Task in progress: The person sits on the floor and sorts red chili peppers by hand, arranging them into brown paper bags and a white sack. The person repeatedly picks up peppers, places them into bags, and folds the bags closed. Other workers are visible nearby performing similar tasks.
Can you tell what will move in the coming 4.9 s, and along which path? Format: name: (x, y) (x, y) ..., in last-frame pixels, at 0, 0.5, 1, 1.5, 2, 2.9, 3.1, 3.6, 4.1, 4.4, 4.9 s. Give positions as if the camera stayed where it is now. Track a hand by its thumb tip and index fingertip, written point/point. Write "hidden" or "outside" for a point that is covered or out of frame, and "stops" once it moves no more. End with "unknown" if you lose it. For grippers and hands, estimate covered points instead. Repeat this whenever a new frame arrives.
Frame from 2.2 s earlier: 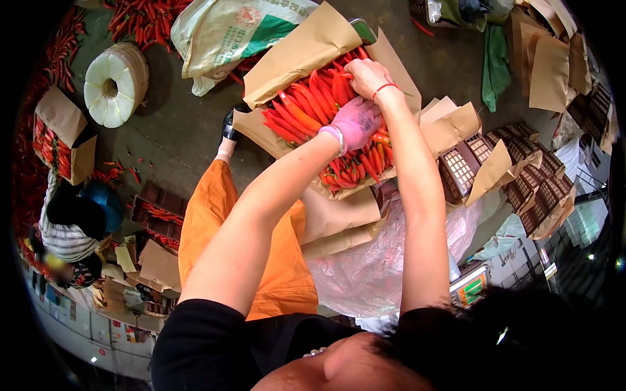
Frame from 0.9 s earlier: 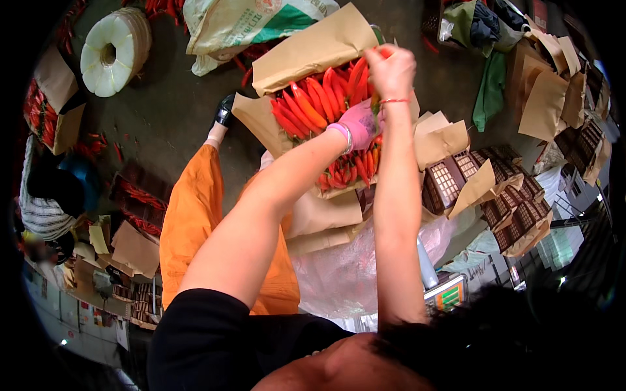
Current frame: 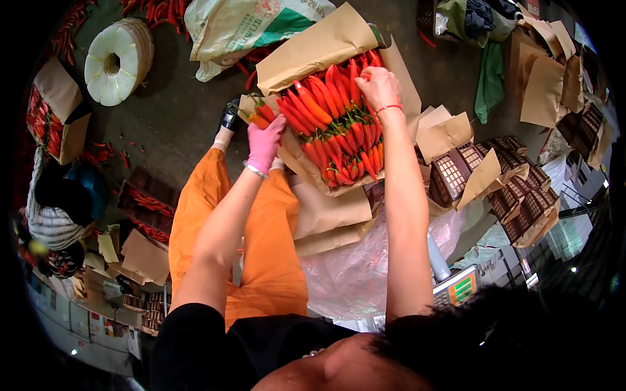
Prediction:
bunch of red and orange chili peppers: (262, 115) (258, 117) (272, 110) (273, 110) (289, 98) (302, 177) (310, 188) (304, 205) (302, 207) (306, 208) (326, 214)
left hand: (277, 116)/(277, 115) (277, 116)/(274, 117) (288, 113)/(281, 110) (292, 113)/(289, 111) (305, 108)/(307, 101) (305, 199)/(307, 179) (310, 217)/(315, 205) (308, 223)/(308, 196) (305, 226)/(305, 202) (309, 229)/(308, 204) (323, 240)/(333, 202)
right hand: (360, 79)/(363, 74) (340, 100)/(344, 97) (288, 113)/(291, 107) (324, 145)/(325, 136) (353, 181)/(357, 169) (327, 165)/(334, 156) (324, 177)/(323, 165) (334, 185)/(345, 180) (316, 183)/(325, 179) (333, 189)/(342, 187) (372, 167)/(379, 164)

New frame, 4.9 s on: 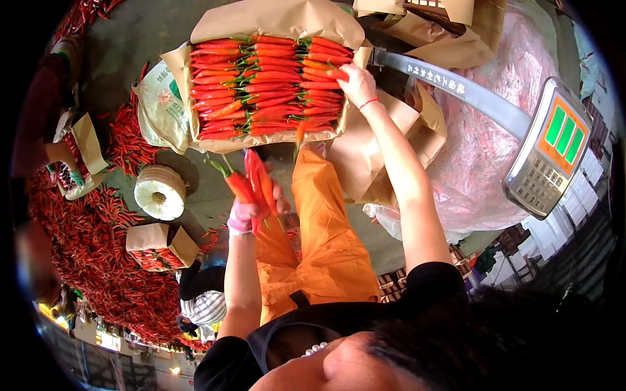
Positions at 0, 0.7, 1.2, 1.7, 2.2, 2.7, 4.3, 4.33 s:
bunch of red and orange chili peppers: (251, 186) (244, 175) (232, 178) (246, 140) (222, 155) (231, 162) (303, 189) (300, 190)
left hand: (254, 210)/(271, 164) (246, 194)/(258, 153) (240, 194)/(252, 154) (246, 147)/(266, 113) (219, 171)/(258, 105) (226, 183)/(256, 121) (240, 175)/(276, 130) (240, 170)/(273, 128)
right hand: (338, 79)/(341, 69) (300, 56)/(301, 46) (289, 102)/(295, 85) (251, 156)/(276, 112) (337, 85)/(340, 75) (332, 79)/(338, 69) (297, 193)/(312, 165) (296, 194)/(313, 164)

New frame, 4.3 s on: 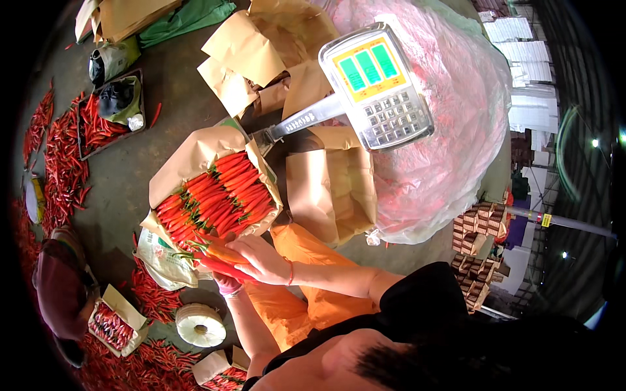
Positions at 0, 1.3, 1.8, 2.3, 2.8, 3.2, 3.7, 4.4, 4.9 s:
bunch of red and orange chili peppers: (221, 259) (212, 372) (201, 351) (194, 353) hidden hidden hidden hidden hidden
left hand: (208, 269)/(214, 237) (213, 361)/(212, 355) (210, 345)/(209, 345) (210, 295)/(206, 287) (188, 275)/(184, 268) (199, 275)/(194, 277) (197, 281)/(194, 283) (186, 258)/(178, 248) (201, 234)/(187, 222)
right hand: (238, 265)/(230, 243) (220, 359)/(212, 356) (237, 342)/(233, 339) (276, 245)/(274, 237) (210, 242)/(193, 237) (206, 250)/(196, 248) (209, 270)/(197, 265) (294, 188)/(286, 189) (272, 220)/(270, 211)

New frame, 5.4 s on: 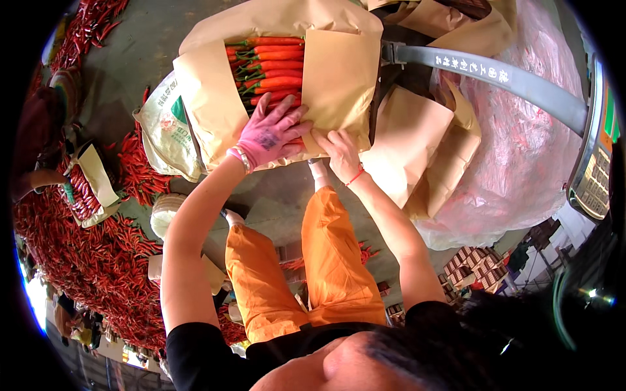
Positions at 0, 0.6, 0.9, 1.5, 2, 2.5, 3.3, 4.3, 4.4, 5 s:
left hand: (296, 148)/(309, 123) (297, 148)/(305, 126) (294, 148)/(306, 128) (268, 131)/(273, 109) (253, 98)/(245, 87) (252, 133)/(246, 71) (254, 129)/(269, 109) (290, 125)/(304, 93) (293, 130)/(308, 98) (288, 132)/(304, 102)
right hand: (330, 149)/(315, 131) outside (375, 117)/(365, 114) (266, 42)/(269, 37) (234, 85)/(211, 77) (260, 155)/(248, 147) (308, 164)/(300, 154) (309, 119)/(303, 95) (322, 117)/(324, 92) (365, 186)/(354, 181)

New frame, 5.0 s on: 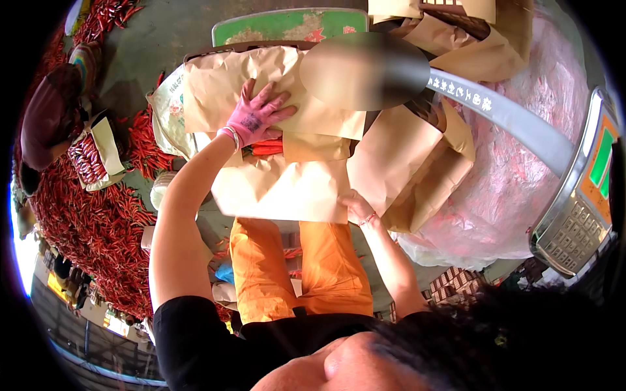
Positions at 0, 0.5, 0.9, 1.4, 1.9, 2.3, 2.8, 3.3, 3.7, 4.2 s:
brown paper-lined crate of red chili peppers: (278, 109) (278, 109) (278, 109) (278, 109) (278, 109) (278, 109) (278, 109) (278, 109) (263, 178) (332, 306)
left hand: (277, 132)/(294, 107) (235, 137)/(254, 122) (210, 132)/(212, 124) (208, 106)/(204, 97) (184, 132)/(156, 113) (167, 154)/(148, 129) (162, 106)/(195, 109) (203, 105)/(196, 102) (172, 171)/(178, 170) (237, 310)/(227, 275)
right hand: (341, 192)/(333, 186) (356, 107)/(344, 102) (363, 110)/(351, 104) (356, 94)/(376, 95) (352, 118)/(391, 102) (345, 162)/(382, 130) (351, 106)/(351, 107) (353, 103)/(362, 100) (360, 196)/(363, 186) (351, 315)/(353, 311)

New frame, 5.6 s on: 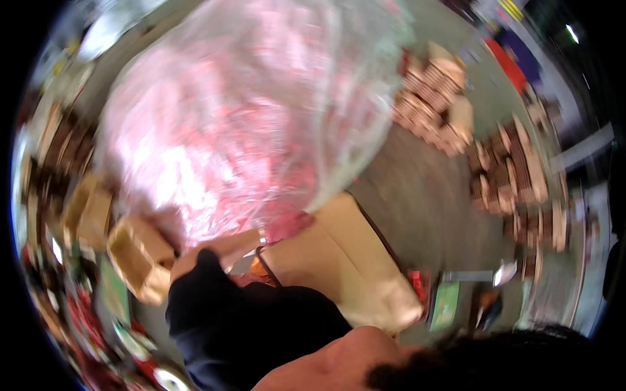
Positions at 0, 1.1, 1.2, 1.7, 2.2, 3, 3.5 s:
brown paper-lined crate of red chili peppers: (340, 264) (492, 149) (491, 139) (469, 117) (465, 111) (467, 106) hidden
left hand: (314, 219)/(313, 222) (479, 114)/(475, 120) (477, 108)/(474, 113) (452, 95)/(449, 98) (470, 97)/(466, 92) (469, 114)/(465, 113) (431, 178)/(425, 180)
right hand: (395, 323)/(400, 320) (512, 174)/(511, 175) (509, 162)/(508, 162) (487, 126)/(487, 126) (480, 126)/(479, 126) (475, 111)/(475, 110) (429, 125)/(430, 124)

